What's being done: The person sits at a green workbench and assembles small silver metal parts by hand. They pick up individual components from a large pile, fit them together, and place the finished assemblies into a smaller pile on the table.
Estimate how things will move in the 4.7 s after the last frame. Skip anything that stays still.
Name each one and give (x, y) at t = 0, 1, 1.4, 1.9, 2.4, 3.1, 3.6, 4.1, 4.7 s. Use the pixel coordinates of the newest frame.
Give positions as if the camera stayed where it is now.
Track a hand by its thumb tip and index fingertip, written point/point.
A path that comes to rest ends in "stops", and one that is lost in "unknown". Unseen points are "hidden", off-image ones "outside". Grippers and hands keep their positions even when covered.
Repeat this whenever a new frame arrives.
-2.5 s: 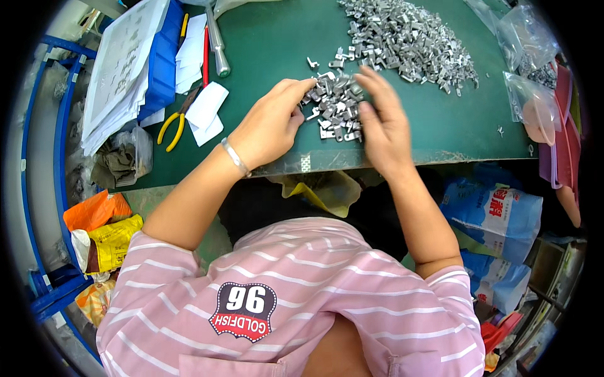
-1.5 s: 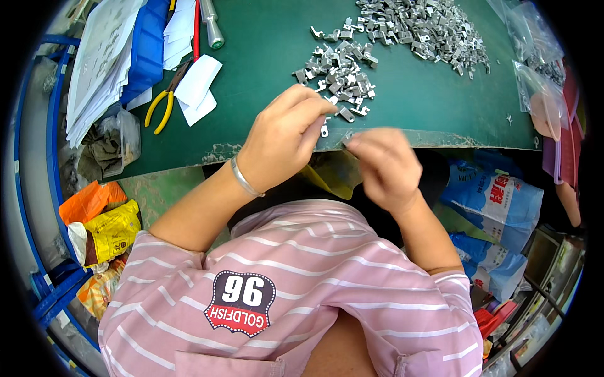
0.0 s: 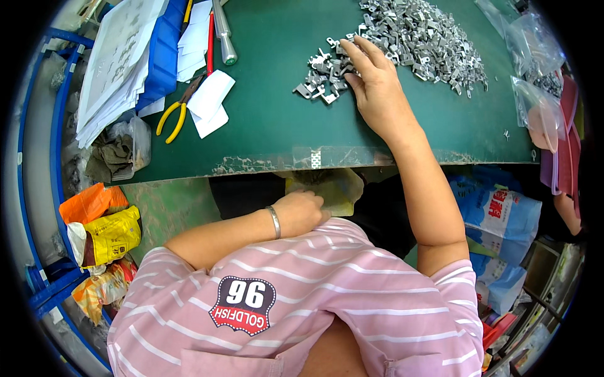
yellow plastic bag: (330, 188) (339, 191) (339, 191) (339, 191) (339, 191) (339, 191) (336, 190) (299, 182) (332, 189)
small bunch of silver brackets: hidden hidden hidden hidden hidden (331, 152) (329, 144) (316, 172) hidden
left hand: (315, 219)/(322, 217) (330, 146)/(332, 134) (318, 179)/(325, 176) (327, 158)/(334, 144) (313, 155)/(313, 142) (318, 154)/(319, 143) (316, 208)/(324, 196) (328, 213)/(336, 211) (318, 215)/(333, 212)
right hand: (350, 74)/(344, 43) (359, 158)/(364, 141) (345, 184)/(345, 172) (351, 162)/(353, 151) (336, 158)/(331, 147) (348, 124)/(348, 117) (340, 119)/(333, 105) (321, 188)/(312, 174) (391, 124)/(388, 113)

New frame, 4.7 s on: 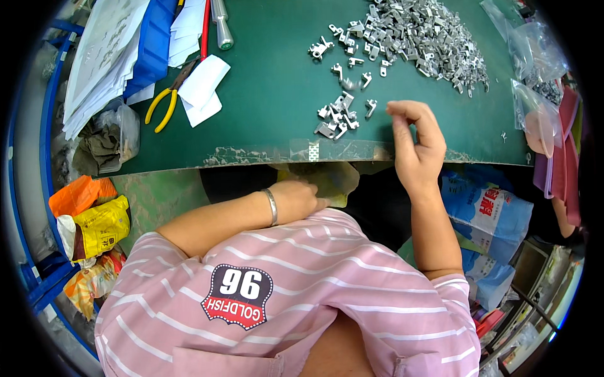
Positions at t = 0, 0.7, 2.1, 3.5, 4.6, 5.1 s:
left hand: (311, 207)/(326, 205) (322, 145)/(330, 133) (329, 103)/(331, 96) (332, 99)/(333, 87) (298, 67)/(297, 56) (318, 39)/(327, 25)
right hand: (391, 119)/(390, 107) (339, 138)/(344, 132) (371, 118)/(369, 108) (360, 77)/(351, 70) (349, 63)/(342, 57) (356, 51)/(337, 33)

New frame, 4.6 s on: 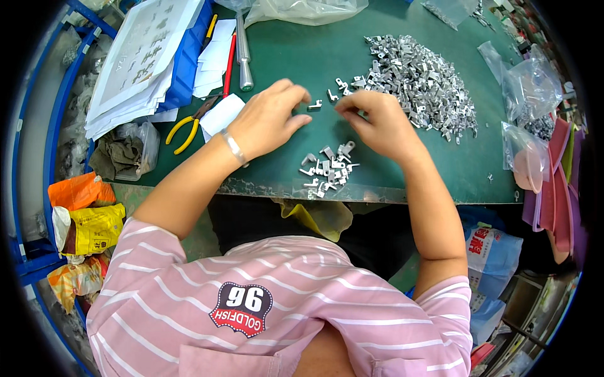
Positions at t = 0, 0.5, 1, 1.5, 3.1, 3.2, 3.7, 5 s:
left hand: (305, 114)/(305, 104) (324, 89)/(333, 77) (350, 116)/(351, 111) (351, 116)/(352, 109) (366, 113)/(368, 100) (372, 108)/(373, 95) (345, 112)/(357, 107) (304, 222)/(320, 211)
right hand: (349, 113)/(343, 107) (355, 102)/(341, 86) (380, 127)/(386, 117) (377, 119)/(376, 107) (392, 110)/(391, 96) (388, 110)/(386, 94) (407, 134)/(407, 125) (389, 131)/(392, 119)

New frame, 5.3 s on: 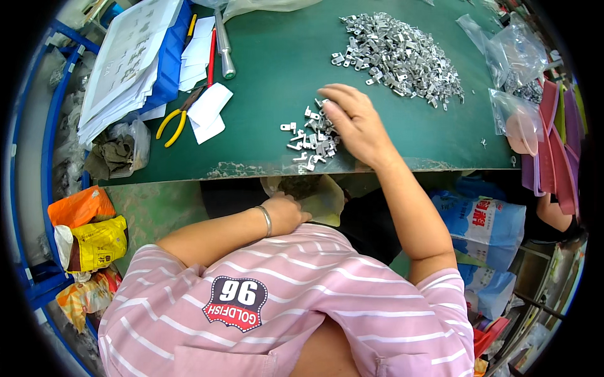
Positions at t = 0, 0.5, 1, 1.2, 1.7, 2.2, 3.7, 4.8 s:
yellow plastic bag: (313, 197) (300, 198) (310, 198) (302, 200) (320, 199) stops
bunch of silver brackets: (314, 138) (299, 175) (277, 162) (283, 189) hidden hidden hidden hidden
left hand: (294, 220)/(306, 218) (297, 221)/(306, 220) (298, 223)/(303, 221) (299, 220)/(308, 217) (301, 219)/(318, 213) (335, 86)/(353, 70) (316, 137)/(313, 121) (313, 117)/(321, 111)
right hand: (325, 109)/(324, 93) (308, 181)/(306, 172) (287, 165)/(282, 155) (303, 193)/(296, 185) (390, 108)/(391, 92) (373, 97)/(360, 78) (345, 136)/(341, 128) (364, 121)/(364, 112)

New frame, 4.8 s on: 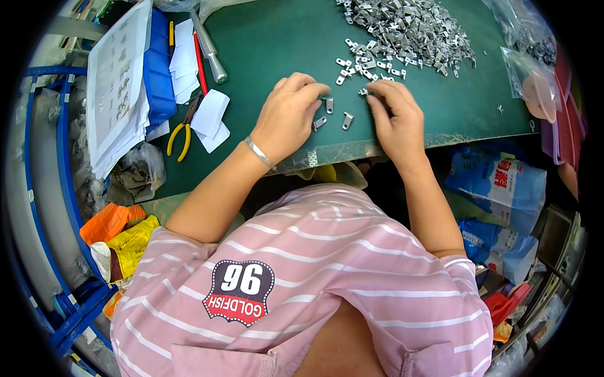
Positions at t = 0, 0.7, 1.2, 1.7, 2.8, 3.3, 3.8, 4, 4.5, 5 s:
small silver bracket: hidden (337, 87) (310, 98) (293, 133) stops
left hand: (316, 103)/(324, 96) (339, 91)/(338, 82) (311, 98)/(316, 94) (348, 79)/(354, 71) (326, 110)/(330, 107) (339, 77)/(343, 63) (341, 84)/(347, 72) (349, 89)/(358, 77) (337, 92)/(340, 79) (331, 81)/(335, 73)
right hand: (370, 100)/(369, 91) (383, 97)/(377, 85) (354, 92)/(353, 83) (357, 129)/(354, 119) (365, 73)/(368, 68) (361, 67)/(353, 53) (371, 95)/(366, 84) (373, 114)/(370, 105) (371, 97)/(371, 91) (371, 90)/(367, 82)

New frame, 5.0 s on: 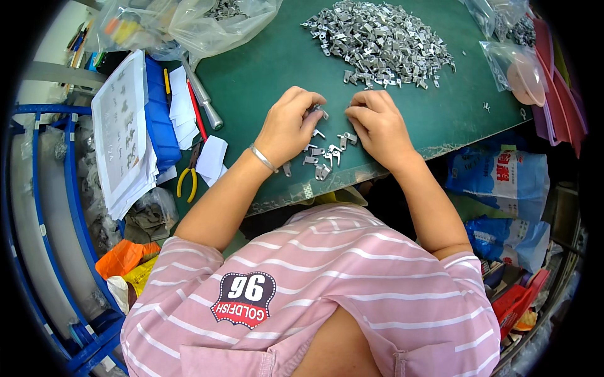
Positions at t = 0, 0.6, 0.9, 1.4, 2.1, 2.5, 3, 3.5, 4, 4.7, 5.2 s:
small silver bracket: hidden hidden hidden hidden (360, 122) (358, 152) stops
left hand: (318, 115)/(320, 107) (321, 110)/(326, 93) (328, 122)/(333, 115) (318, 130)/(321, 124) (330, 133)/(329, 121) (327, 119)/(332, 112) (359, 104)/(361, 95) (355, 107)/(362, 96) (336, 113)/(336, 106) (342, 116)/(345, 111) (353, 104)/(360, 87)
right hand: (355, 117)/(350, 111) (378, 101)/(373, 88) (369, 118)/(369, 107) (370, 107)/(349, 95) (362, 131)/(361, 120) (365, 120)/(357, 108) (389, 90)/(383, 76) (381, 111)/(381, 103) (369, 114)/(368, 106) (372, 121)/(372, 112) (376, 114)/(377, 90)

